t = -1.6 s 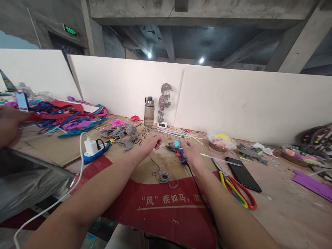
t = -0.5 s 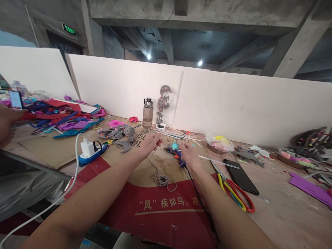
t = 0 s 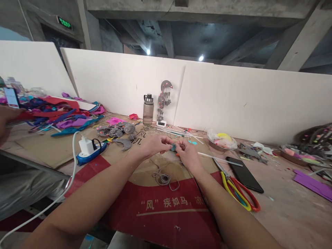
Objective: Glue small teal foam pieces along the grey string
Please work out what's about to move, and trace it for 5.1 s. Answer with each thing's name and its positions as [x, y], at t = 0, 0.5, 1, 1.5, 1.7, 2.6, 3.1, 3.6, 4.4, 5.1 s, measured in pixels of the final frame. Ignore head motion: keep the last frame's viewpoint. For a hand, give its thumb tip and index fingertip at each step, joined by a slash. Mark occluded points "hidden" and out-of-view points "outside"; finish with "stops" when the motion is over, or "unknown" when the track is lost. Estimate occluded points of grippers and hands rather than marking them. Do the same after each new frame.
blue hot glue gun: [176, 152] [176, 152] [176, 152] [176, 152] [176, 152] [182, 139] [184, 133] [180, 134] [177, 136] [177, 136]
small teal foam piece: [173, 147] [172, 148] [171, 147] [173, 148] [172, 146] [154, 125] [156, 127] [160, 129] stops
left hand: [173, 148]/[174, 146] [171, 148]/[172, 148] [170, 146]/[170, 146] [170, 147]/[170, 147] [168, 145]/[169, 145] [153, 123]/[151, 124] [156, 125]/[153, 126] [160, 127]/[157, 126] [163, 128]/[160, 131] [162, 128]/[159, 130]

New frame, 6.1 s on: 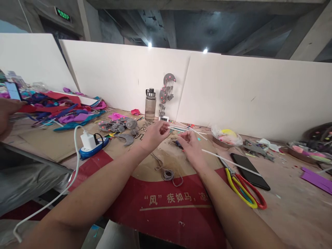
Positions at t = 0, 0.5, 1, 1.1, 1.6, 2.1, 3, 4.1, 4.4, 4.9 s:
small teal foam piece: [169, 128] [174, 136] [177, 137] [177, 136] [177, 135] [177, 135] [179, 136] [180, 136] [182, 140] [184, 139]
left hand: [168, 130]/[169, 126] [172, 134]/[173, 133] [179, 138]/[178, 136] [178, 139]/[177, 135] [177, 135]/[174, 135] [177, 135]/[174, 136] [179, 136]/[176, 137] [178, 136]/[177, 139] [171, 129]/[169, 135] [165, 128]/[164, 130]
right hand: [178, 137]/[182, 137] [177, 137]/[179, 137] [180, 137]/[180, 138] [180, 137]/[180, 138] [179, 137]/[178, 138] [179, 137]/[178, 140] [180, 137]/[180, 142] [179, 137]/[181, 140] [184, 137]/[188, 142] [186, 138]/[192, 142]

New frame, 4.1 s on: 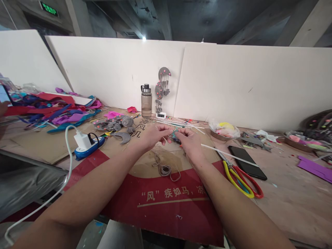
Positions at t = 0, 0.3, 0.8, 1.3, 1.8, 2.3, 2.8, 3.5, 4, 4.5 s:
left hand: [174, 131]/[173, 135] [167, 124]/[165, 131] [161, 125]/[160, 126] [166, 129]/[164, 129] [166, 132]/[164, 131] [169, 128]/[164, 128] [165, 124]/[162, 127] [167, 125]/[166, 133] [175, 138]/[174, 138] [176, 137]/[176, 137]
right hand: [175, 132]/[177, 136] [180, 132]/[184, 137] [182, 133]/[188, 137] [179, 133]/[185, 137] [178, 133]/[183, 138] [178, 133]/[182, 138] [179, 134]/[181, 138] [178, 133]/[180, 137] [176, 134]/[177, 139] [173, 134]/[174, 138]

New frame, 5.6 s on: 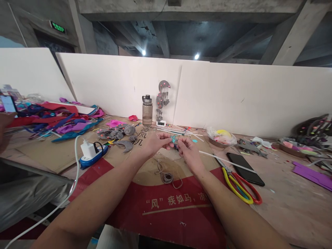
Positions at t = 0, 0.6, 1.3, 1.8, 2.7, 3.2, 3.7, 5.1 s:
blue hot glue gun: [177, 147] [183, 150] [183, 132] [178, 134] [178, 135] [178, 135] [181, 135] [179, 147]
small teal foam piece: [174, 140] [162, 128] [161, 128] [162, 130] [163, 131] [163, 131] [161, 129] [174, 140]
left hand: [175, 140]/[172, 141] [163, 129]/[160, 131] [162, 129]/[158, 131] [164, 130]/[160, 132] [164, 131]/[161, 133] [164, 131]/[161, 132] [163, 130]/[158, 132] [175, 141]/[174, 141]
right hand: [178, 140]/[177, 144] [185, 155]/[187, 156] [180, 141]/[182, 137] [177, 143]/[177, 137] [176, 144]/[178, 139] [176, 143]/[177, 139] [177, 143]/[179, 141] [177, 139]/[179, 139]

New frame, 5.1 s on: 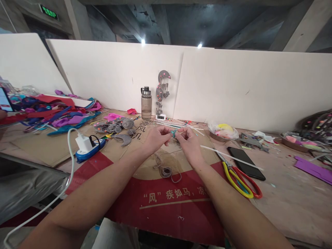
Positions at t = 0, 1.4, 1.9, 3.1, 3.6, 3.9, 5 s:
blue hot glue gun: [176, 140] [176, 140] [176, 140] [176, 140] [176, 140] [179, 137] [187, 124]
small teal foam piece: [173, 133] [176, 135] [178, 136] [174, 138] [166, 128] [154, 115] [156, 118]
left hand: [174, 135]/[173, 134] [172, 138]/[175, 135] [171, 129]/[171, 134] [174, 138]/[173, 139] [164, 128]/[163, 129] [153, 115]/[151, 117] [155, 117]/[153, 120]
right hand: [176, 133]/[179, 132] [179, 134]/[179, 135] [181, 134]/[181, 136] [175, 136]/[176, 137] [170, 140]/[167, 143] [171, 140]/[169, 143] [182, 133]/[183, 128]

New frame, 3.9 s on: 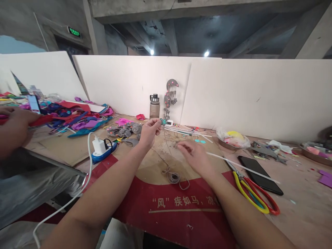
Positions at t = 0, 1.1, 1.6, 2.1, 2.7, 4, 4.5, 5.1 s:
blue hot glue gun: [189, 143] [196, 130] [192, 132] [189, 134] [187, 135] [187, 135] [189, 134] [194, 150]
small teal foam piece: [163, 122] [165, 124] [167, 125] [167, 125] [168, 128] [169, 128] [168, 126] [173, 129]
left hand: [163, 121]/[160, 123] [165, 124]/[162, 126] [167, 125]/[164, 127] [167, 125]/[164, 128] [169, 126]/[166, 128] [170, 126]/[167, 129] [168, 126]/[165, 128] [172, 129]/[169, 131]
right hand: [179, 146]/[177, 149] [190, 139]/[191, 135] unknown

